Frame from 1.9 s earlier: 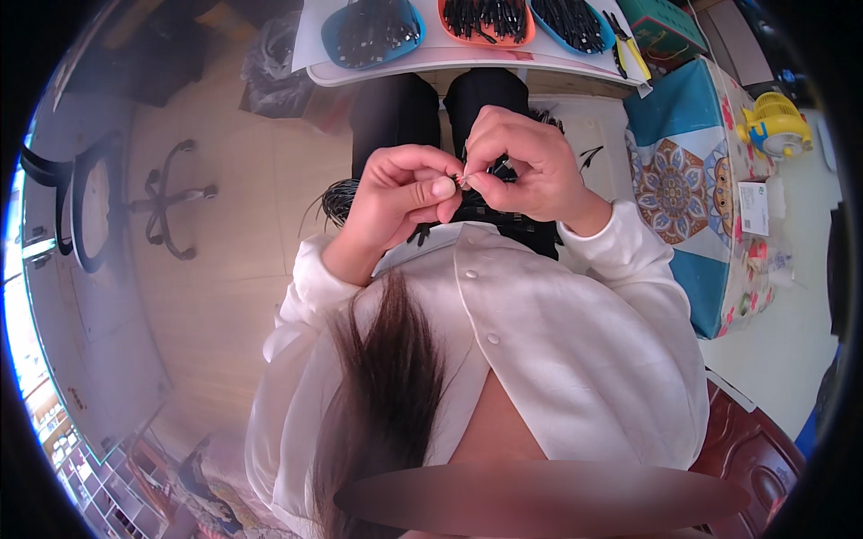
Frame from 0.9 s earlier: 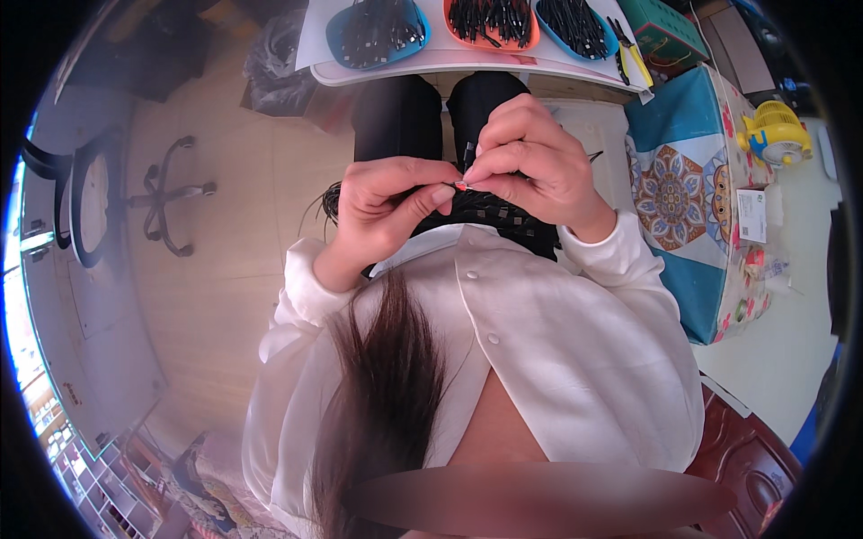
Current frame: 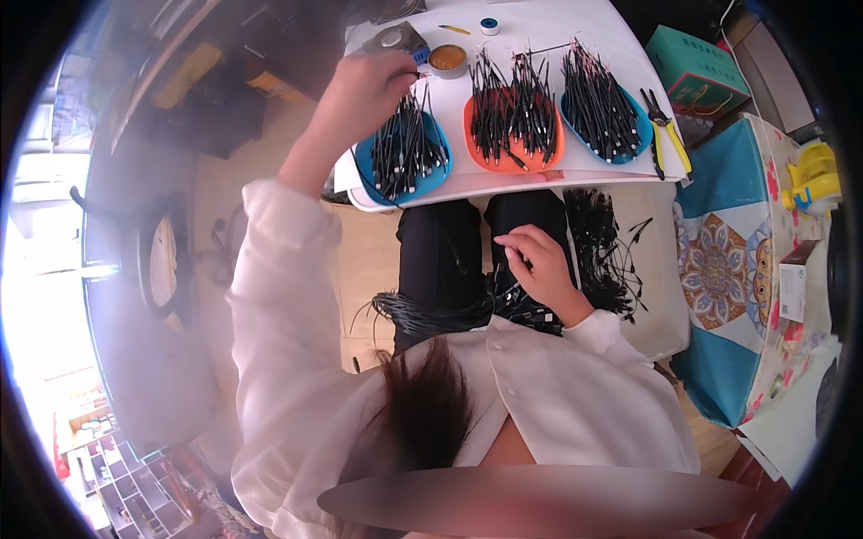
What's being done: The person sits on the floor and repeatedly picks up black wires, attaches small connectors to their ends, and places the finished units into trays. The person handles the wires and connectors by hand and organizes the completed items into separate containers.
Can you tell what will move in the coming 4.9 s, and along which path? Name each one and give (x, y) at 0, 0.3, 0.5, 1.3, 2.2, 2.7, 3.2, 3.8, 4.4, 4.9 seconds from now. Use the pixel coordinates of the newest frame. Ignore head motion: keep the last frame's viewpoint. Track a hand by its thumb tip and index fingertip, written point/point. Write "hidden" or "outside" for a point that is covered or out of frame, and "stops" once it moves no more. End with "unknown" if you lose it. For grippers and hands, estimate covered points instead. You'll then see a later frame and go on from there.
black multi-connector USB cable: (378, 168) (394, 182) (389, 184) (386, 176) (342, 151) (342, 152) (344, 147) (520, 317) (719, 333) (612, 228)
left hand: (407, 77)/(409, 68) (422, 56)/(426, 51) (422, 58)/(424, 54) (411, 51)/(413, 46) (364, 50)/(365, 45) (365, 47)/(368, 44) (346, 44)/(348, 36) (540, 201)/(579, 201) (496, 255)/(509, 227) (390, 200)/(391, 191)
right hand: (510, 251)/(503, 242) (516, 246)/(507, 237) (516, 247)/(507, 239) (516, 248)/(508, 241) (513, 248)/(506, 240) (514, 243)/(506, 237) (513, 245)/(505, 239) (536, 319)/(543, 270) (739, 319)/(735, 310) (599, 221)/(605, 221)

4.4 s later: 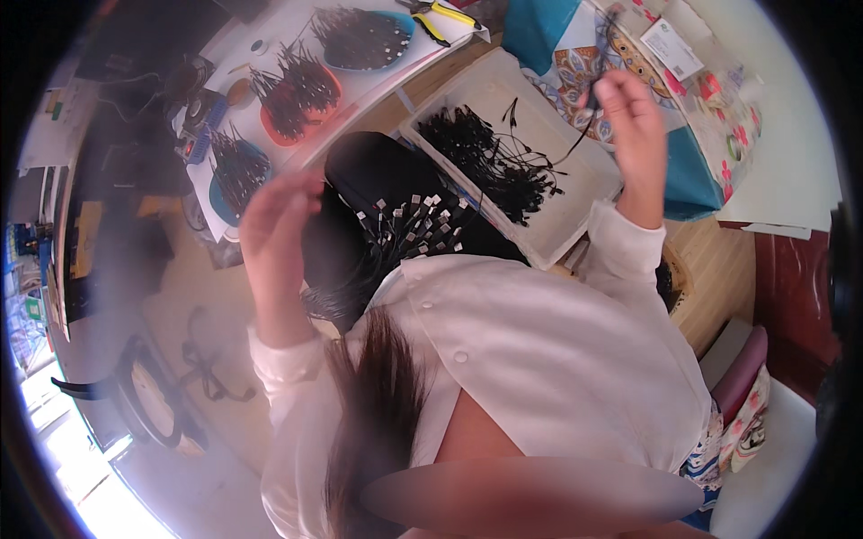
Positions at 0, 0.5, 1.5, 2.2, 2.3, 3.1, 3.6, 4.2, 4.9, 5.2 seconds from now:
black multi-connector USB cable: (593, 115) (469, 124) hidden hidden hidden hidden hidden hidden hidden hidden
bunch of short black connector leads: hidden hidden (223, 181) (309, 172) (309, 171) (311, 210) (299, 227) (292, 233) (298, 255) (301, 256)
left hand: (300, 194)/(303, 169) (254, 223)/(251, 216) (194, 170)/(200, 163) (280, 154)/(294, 139) (283, 153)/(296, 139) (295, 187)/(307, 177) (276, 219)/(278, 204) (287, 232)/(296, 224) (290, 257)/(299, 249) (297, 256)/(299, 246)
right hand: (600, 86)/(592, 83) (454, 127)/(460, 124) (326, 123)/(335, 114) (352, 182)/(364, 171) (356, 185)/(366, 173) (374, 25)/(382, 21) (307, 225)/(309, 218) (289, 215)/(290, 208) (292, 236)/(291, 236) (291, 240)/(291, 234)

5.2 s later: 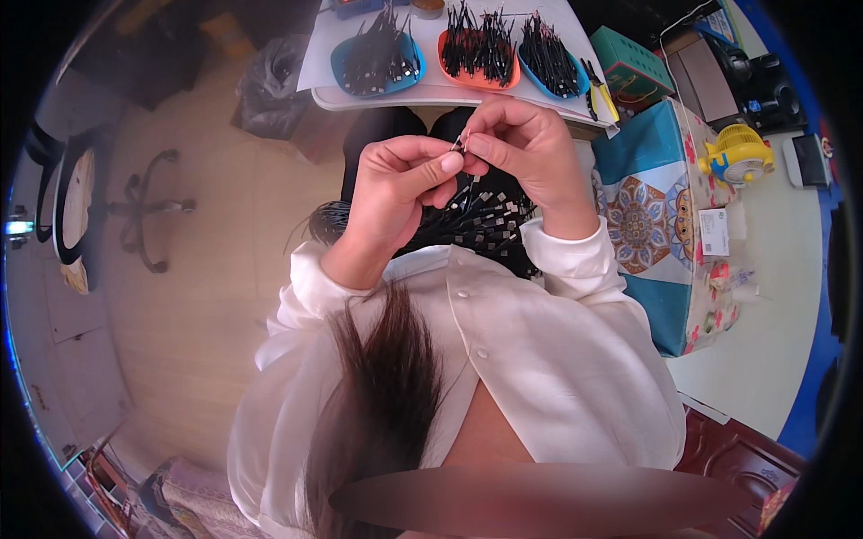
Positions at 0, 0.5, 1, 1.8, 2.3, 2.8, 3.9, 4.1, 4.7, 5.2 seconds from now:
bunch of short black connector leads: (457, 159) (448, 181) (450, 184) (452, 166) (449, 171) (452, 171) (264, 247) (280, 262) (311, 243) (296, 248)
left hand: (450, 156)/(463, 151) (446, 157)/(469, 171) (449, 160)/(471, 185) (447, 164)/(463, 172) (443, 169)/(458, 190) (444, 173)/(462, 179) (236, 201)/(250, 193) (255, 228)/(268, 222) (286, 206)/(302, 198) (267, 216)/(282, 206)
right hand: (473, 140)/(466, 136) (471, 147)/(470, 144) (464, 153)/(459, 151) (469, 148)/(463, 144) (462, 156)/(457, 149) (464, 151)/(461, 158) (368, 210)/(372, 204) (370, 211)/(377, 205) (371, 191)/(380, 182) (378, 206)/(386, 199)

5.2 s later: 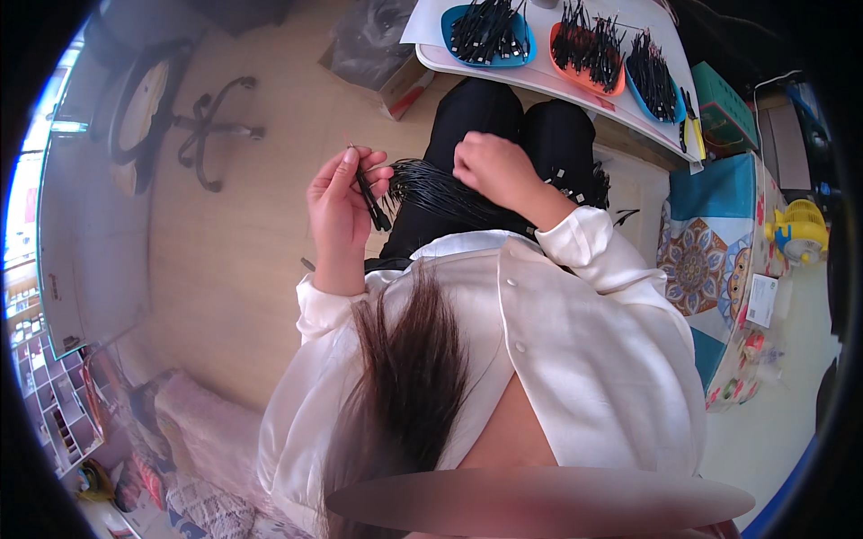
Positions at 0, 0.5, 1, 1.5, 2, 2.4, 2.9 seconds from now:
bunch of short black connector leads: (368, 194) (388, 179) (464, 111) (511, 109) (525, 121) (543, 133) (546, 140)
long black USB cable: hidden (472, 140) (487, 232) (511, 236) (522, 243) stops
left hand: (346, 154)/(364, 148) (367, 136)/(387, 133) (465, 84)/(481, 89) (512, 105)/(523, 110) (523, 122)/(529, 129) (542, 133)/(544, 140) (538, 133)/(549, 154)
right hand: (458, 175)/(467, 170) (484, 162)/(496, 156) (503, 177)/(502, 157) (525, 120)/(533, 114) (558, 136)/(559, 120) (567, 125)/(561, 127) (570, 126)/(558, 128)

